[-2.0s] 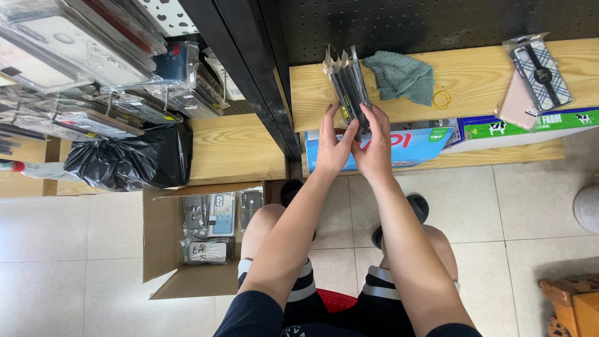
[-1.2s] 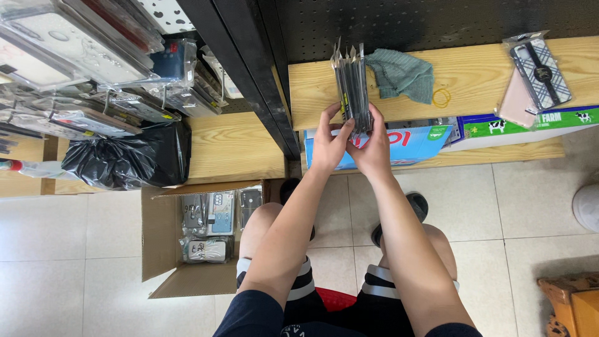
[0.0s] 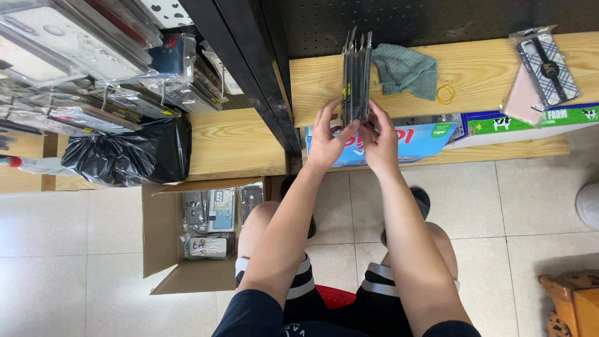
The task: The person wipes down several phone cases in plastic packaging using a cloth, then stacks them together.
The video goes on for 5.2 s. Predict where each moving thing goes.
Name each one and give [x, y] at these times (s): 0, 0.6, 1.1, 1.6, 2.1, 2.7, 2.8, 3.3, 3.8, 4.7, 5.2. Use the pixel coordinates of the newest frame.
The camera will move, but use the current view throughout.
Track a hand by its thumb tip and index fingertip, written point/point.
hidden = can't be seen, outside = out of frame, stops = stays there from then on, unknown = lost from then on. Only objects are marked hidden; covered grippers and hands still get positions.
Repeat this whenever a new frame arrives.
stack of plastic-wrapped phone cases: [356, 82] [358, 85] [364, 90] [351, 95] [380, 112] [374, 123] [373, 123] [371, 117] [367, 115] stops
yellow rubber band: [446, 94] [446, 94] [446, 94] [446, 94] [446, 94] [446, 94] [446, 94] [446, 94] [450, 90] [459, 83] [461, 89]
left hand: [358, 123]/[342, 99] [353, 134]/[337, 96] [363, 144]/[344, 101] [361, 121]/[339, 110] [366, 136]/[360, 122] [381, 129]/[365, 125] [382, 127]/[366, 124] [382, 120]/[363, 119] stops
right hand: [358, 127]/[368, 102] [358, 134]/[368, 105] [370, 119]/[374, 105] [376, 120]/[361, 108] [385, 121]/[413, 105] [375, 128]/[384, 113] [381, 129]/[388, 111] [454, 107]/[460, 101] [441, 101]/[447, 101] [464, 80]/[467, 79] [477, 80]/[478, 81]

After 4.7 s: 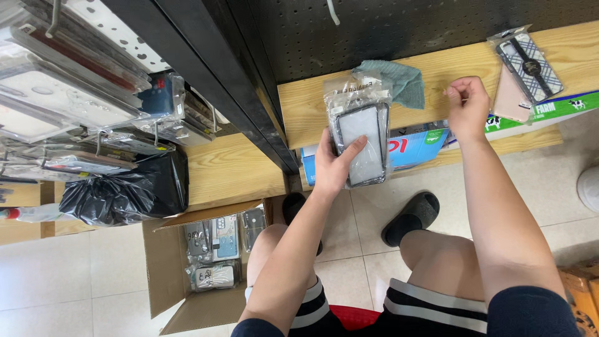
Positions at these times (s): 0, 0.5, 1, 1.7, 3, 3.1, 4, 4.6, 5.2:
stack of plastic-wrapped phone cases: [359, 133] [362, 132] [361, 135] [370, 139] stops
yellow rubber band: [446, 93] [449, 100] [428, 149] [415, 151] [442, 139] [438, 142] [433, 146] [448, 148] [439, 158]
left hand: [376, 136]/[354, 138] [376, 137]/[355, 139] [374, 143]/[350, 143] [380, 147]/[354, 148] [383, 150]/[356, 150] [381, 150]/[354, 149] [381, 151]/[355, 151] [381, 150]/[355, 150] [380, 153]/[356, 143]
right hand: [450, 85]/[453, 85] [464, 86]/[465, 87] [429, 147]/[435, 139] [407, 155]/[410, 137] [434, 135]/[433, 134] [429, 137]/[428, 133] [416, 139]/[422, 141] [450, 135]/[436, 128] [400, 152]/[428, 122]

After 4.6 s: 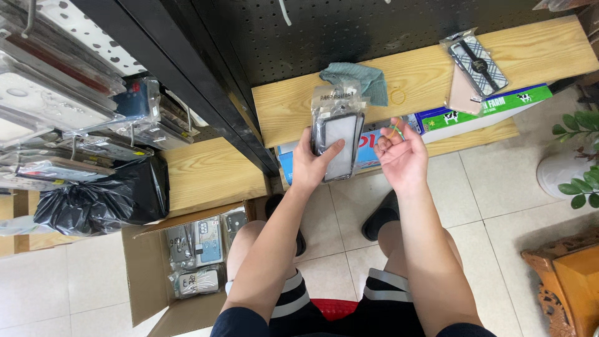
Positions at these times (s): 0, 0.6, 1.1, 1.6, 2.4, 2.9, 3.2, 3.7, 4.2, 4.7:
stack of plastic-wrapped phone cases: [337, 135] [339, 135] [348, 148] [360, 169] [371, 166] [374, 164] [375, 164] [369, 149] [360, 142] [356, 139]
yellow rubber band: [394, 132] [383, 139] [362, 146] [369, 168] [372, 168] [374, 168] [374, 169] [366, 146] [343, 147] [320, 147]
left hand: [346, 142]/[324, 144] [346, 145]/[324, 138] [344, 170]/[338, 134] [352, 187]/[370, 157] [361, 181]/[372, 164] [360, 178]/[374, 164] [364, 178]/[373, 162] [362, 170]/[347, 135] [357, 157]/[333, 119] [313, 132]/[323, 119]
right hand: [407, 127]/[396, 121] [364, 144]/[387, 115] [346, 169]/[370, 121] [352, 190]/[359, 144] [374, 189]/[389, 141] [383, 180]/[400, 131] [380, 182]/[397, 140] [370, 206]/[359, 155] [357, 159]/[357, 142] [349, 148]/[354, 135]

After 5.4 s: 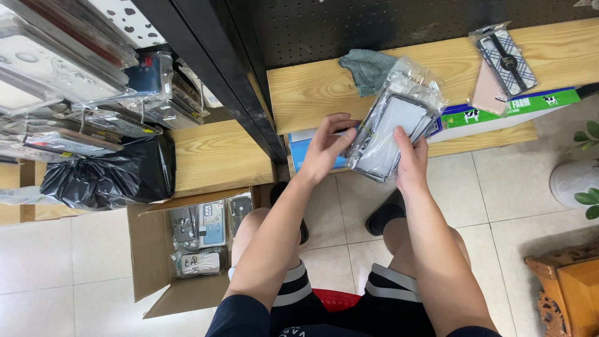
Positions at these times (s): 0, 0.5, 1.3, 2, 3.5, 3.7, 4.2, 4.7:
stack of plastic-wrapped phone cases: [394, 124] [377, 124] [376, 124] [383, 127] [355, 121] [362, 124] [361, 126] [347, 119]
yellow rubber band: [389, 134] [374, 137] [375, 138] [379, 139] [354, 133] [360, 136] [360, 138] [350, 130]
left hand: [357, 130]/[351, 116] [367, 148]/[355, 126] [369, 147]/[353, 125] [372, 149]/[364, 124] [367, 148]/[349, 122] [372, 156]/[357, 128] [376, 161]/[362, 130] [364, 147]/[347, 120]
right hand: [392, 125]/[399, 124] [415, 126]/[399, 121] [456, 127]/[420, 126] [379, 139]/[383, 124] [351, 195]/[383, 111] [347, 190]/[378, 113] [349, 184]/[375, 123] [364, 178]/[376, 113]

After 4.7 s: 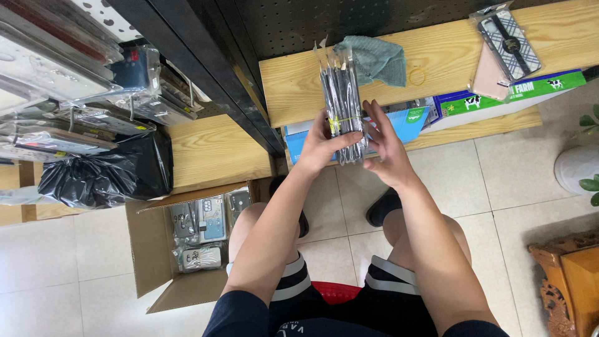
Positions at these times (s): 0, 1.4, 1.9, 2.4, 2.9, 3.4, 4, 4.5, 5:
stack of plastic-wrapped phone cases: [343, 109] [344, 107] [347, 111] [353, 111] [349, 115] [360, 118] [362, 117] [362, 118] [344, 127]
yellow rubber band: [345, 120] [344, 119] [347, 123] [351, 124] [348, 127] [359, 132] [360, 132] [360, 133] [332, 174]
left hand: [360, 137]/[343, 110] [358, 134]/[340, 109] [365, 139]/[346, 114] [366, 140]/[349, 117] [366, 141]/[344, 118] [370, 150]/[351, 123] [368, 150]/[353, 122] [365, 152]/[359, 125] [353, 195]/[323, 118]
right hand: [360, 170]/[372, 102] [353, 158]/[363, 121] [359, 153]/[370, 118] [349, 173]/[364, 138] [343, 173]/[358, 149] [372, 135]/[374, 133] [377, 130]/[378, 134] [380, 132]/[380, 133] [382, 148]/[386, 147]

